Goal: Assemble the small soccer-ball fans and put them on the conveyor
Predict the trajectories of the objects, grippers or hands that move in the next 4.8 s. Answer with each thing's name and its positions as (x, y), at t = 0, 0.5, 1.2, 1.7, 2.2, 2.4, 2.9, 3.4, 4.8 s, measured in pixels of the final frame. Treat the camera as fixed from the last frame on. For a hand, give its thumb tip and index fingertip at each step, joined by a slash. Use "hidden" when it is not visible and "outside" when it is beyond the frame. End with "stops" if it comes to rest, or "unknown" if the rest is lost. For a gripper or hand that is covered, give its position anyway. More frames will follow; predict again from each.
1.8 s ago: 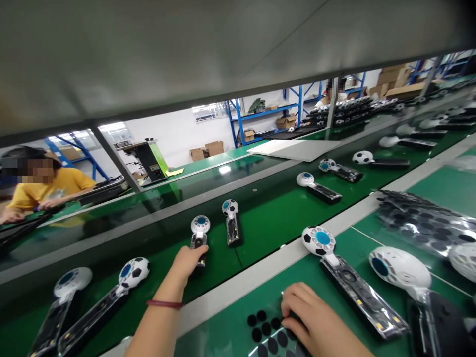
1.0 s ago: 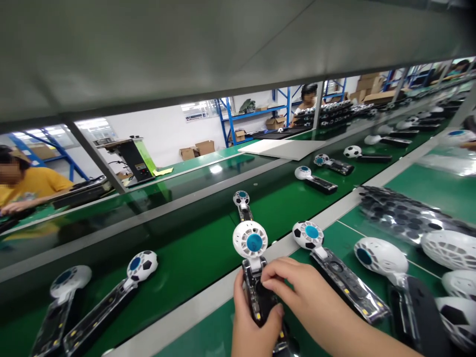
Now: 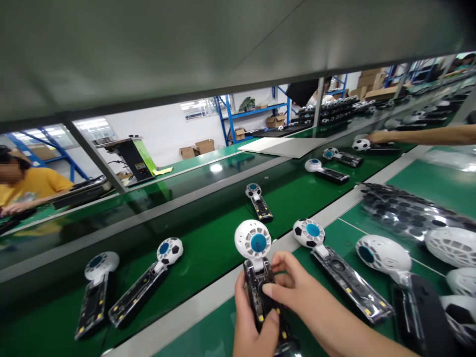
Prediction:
soccer-ball handheld fan: (258, 272) (222, 256) (326, 163) stops
soccer-ball handheld fan: (151, 277) (151, 277) (188, 258) (241, 269) (273, 277) (273, 276) (273, 274) (272, 275) (253, 181)
soccer-ball handheld fan: (96, 291) (96, 291) (96, 291) (96, 291) (96, 291) (96, 291) (96, 291) (96, 291) (226, 219)
left hand: (270, 303)/(245, 272) (227, 251)/(225, 252) (189, 261)/(186, 266) (252, 266)/(244, 263) (288, 316)/(253, 275) (289, 315)/(252, 275) (289, 316)/(254, 276) (288, 313)/(253, 276) (232, 220)/(227, 221)
right hand: (269, 288)/(270, 273) (293, 332)/(270, 317) (297, 326)/(291, 333) (297, 329)/(300, 337) (286, 297)/(283, 308) (285, 295)/(283, 310) (284, 295)/(278, 310) (283, 294)/(275, 302) (275, 327)/(266, 324)

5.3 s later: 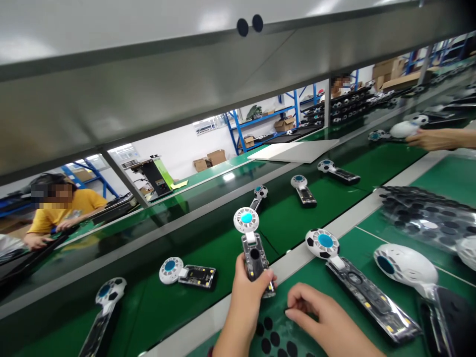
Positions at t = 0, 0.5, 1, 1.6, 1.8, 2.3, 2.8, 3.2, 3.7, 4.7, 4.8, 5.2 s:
soccer-ball handheld fan: (252, 246) (249, 235) (315, 199) stops
soccer-ball handheld fan: (186, 273) (186, 273) (208, 256) (230, 254) (267, 285) (270, 289) (272, 291) (269, 292) (266, 299) (245, 224) stops
soccer-ball handheld fan: (103, 313) (103, 313) (103, 313) (103, 313) (103, 313) (103, 313) (103, 313) (103, 313) (103, 313) (221, 248) (225, 245) (259, 269)
round black sticker: hidden hidden hidden (283, 300) (281, 298) (279, 311) hidden hidden hidden hidden hidden hidden
left hand: (271, 266)/(256, 255) (251, 247)/(241, 237) (225, 251)/(217, 250) (250, 260)/(243, 259) (297, 319)/(263, 291) (299, 335)/(270, 295) (299, 329)/(270, 296) (296, 323)/(270, 297) (268, 316)/(265, 291) (224, 250)/(218, 249) (229, 251)/(225, 251) (275, 290)/(255, 274)
right hand: (290, 310)/(292, 314) (292, 315)/(293, 318) (290, 312)/(292, 317) (288, 300)/(287, 298) (287, 294)/(286, 300) (289, 310)/(287, 321) (292, 312)/(287, 322) (296, 320)/(280, 318) (301, 332)/(283, 338) (306, 353)/(292, 353) outside (299, 310)/(300, 321)

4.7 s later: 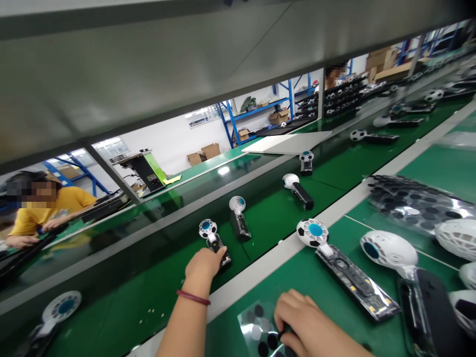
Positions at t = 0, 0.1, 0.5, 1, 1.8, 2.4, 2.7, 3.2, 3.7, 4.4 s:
soccer-ball handheld fan: (213, 241) (217, 238) (248, 260) (269, 291) (270, 292) (270, 291) (270, 292) (270, 293) (272, 307) (221, 225)
soccer-ball handheld fan: (51, 322) (51, 322) (51, 322) (51, 322) (51, 322) (51, 322) (51, 322) (51, 322) (51, 322) (162, 248)
round black sticker: hidden hidden (283, 298) (277, 312) hidden hidden hidden hidden hidden hidden
left hand: (217, 242)/(211, 242) (222, 244)/(218, 244) (266, 278)/(247, 264) (296, 336)/(265, 298) (296, 335)/(268, 299) (295, 332)/(271, 300) (297, 333)/(271, 299) (299, 331)/(270, 300) unknown
right hand: (295, 334)/(281, 335) (288, 340)/(283, 348) (288, 296)/(288, 307) (287, 303)/(287, 318) (285, 302)/(283, 317) (284, 304)/(284, 317) (283, 305)/(285, 318) (285, 310)/(288, 325) (289, 318)/(272, 286) (309, 348)/outside

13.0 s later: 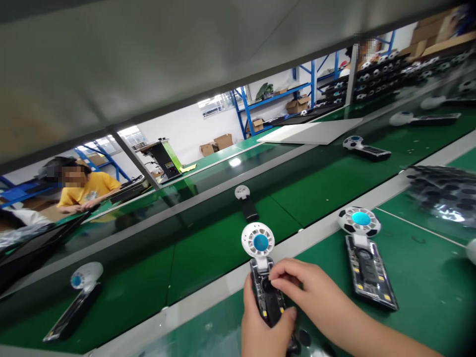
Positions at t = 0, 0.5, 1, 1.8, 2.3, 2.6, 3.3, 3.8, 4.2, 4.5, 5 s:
soccer-ball handheld fan: (263, 270) (264, 272) (265, 272) (231, 269) (232, 224) stops
soccer-ball handheld fan: (77, 297) (77, 297) (77, 297) (77, 297) (77, 297) (138, 263) (207, 274) (254, 298) (253, 291) stops
round black sticker: hidden hidden hidden hidden hidden hidden (267, 295) (256, 305) hidden hidden hidden
left hand: (286, 307)/(253, 274) (286, 313)/(253, 279) (286, 303)/(255, 277) (238, 269)/(230, 260) (213, 215)/(204, 208) (156, 254)/(153, 254) (220, 267)/(214, 266) (285, 330)/(244, 283) (287, 331)/(248, 283) (283, 326)/(249, 285) (283, 327)/(249, 282)
right hand: (277, 280)/(273, 289) (276, 283)/(273, 293) (275, 285)/(274, 297) (283, 298)/(270, 295) (273, 305)/(263, 306) (274, 304)/(265, 307) (268, 290)/(271, 296) (263, 297)/(260, 302) (266, 310)/(261, 327) (265, 306)/(261, 322) (267, 305)/(264, 320)

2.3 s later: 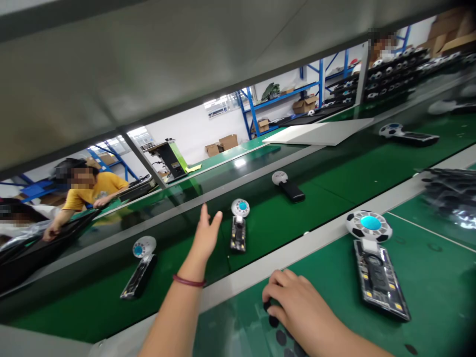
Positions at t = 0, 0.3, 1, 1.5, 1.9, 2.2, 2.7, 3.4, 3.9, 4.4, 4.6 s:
soccer-ball handheld fan: (139, 266) (146, 260) (214, 272) (259, 299) (258, 293) (258, 292) (258, 292) (252, 295) (240, 285) (222, 217) (232, 220)
soccer-ball handheld fan: (374, 262) (374, 262) (374, 262) (374, 262) (374, 262) (374, 262) (374, 262) (374, 262) (374, 262) (369, 244) (324, 261)
round black sticker: hidden hidden (271, 297) (260, 307) hidden hidden hidden hidden hidden hidden hidden
left hand: (218, 215)/(209, 208) (162, 252)/(159, 251) (225, 267)/(218, 266) (289, 333)/(248, 284) (291, 335)/(252, 284) (287, 329)/(253, 286) (287, 331)/(253, 284) (256, 310)/(249, 287) (247, 288)/(244, 285) (222, 212)/(225, 210) (256, 232)/(262, 231)
right hand: (277, 307)/(267, 309) (278, 307)/(269, 309) (272, 292)/(276, 299) (267, 299)/(264, 304) (270, 313)/(265, 329) (269, 308)/(265, 324) (271, 308)/(267, 323) (278, 321)/(253, 314) (301, 283)/(282, 286) (358, 273)/(336, 241) (337, 293)/(318, 263)

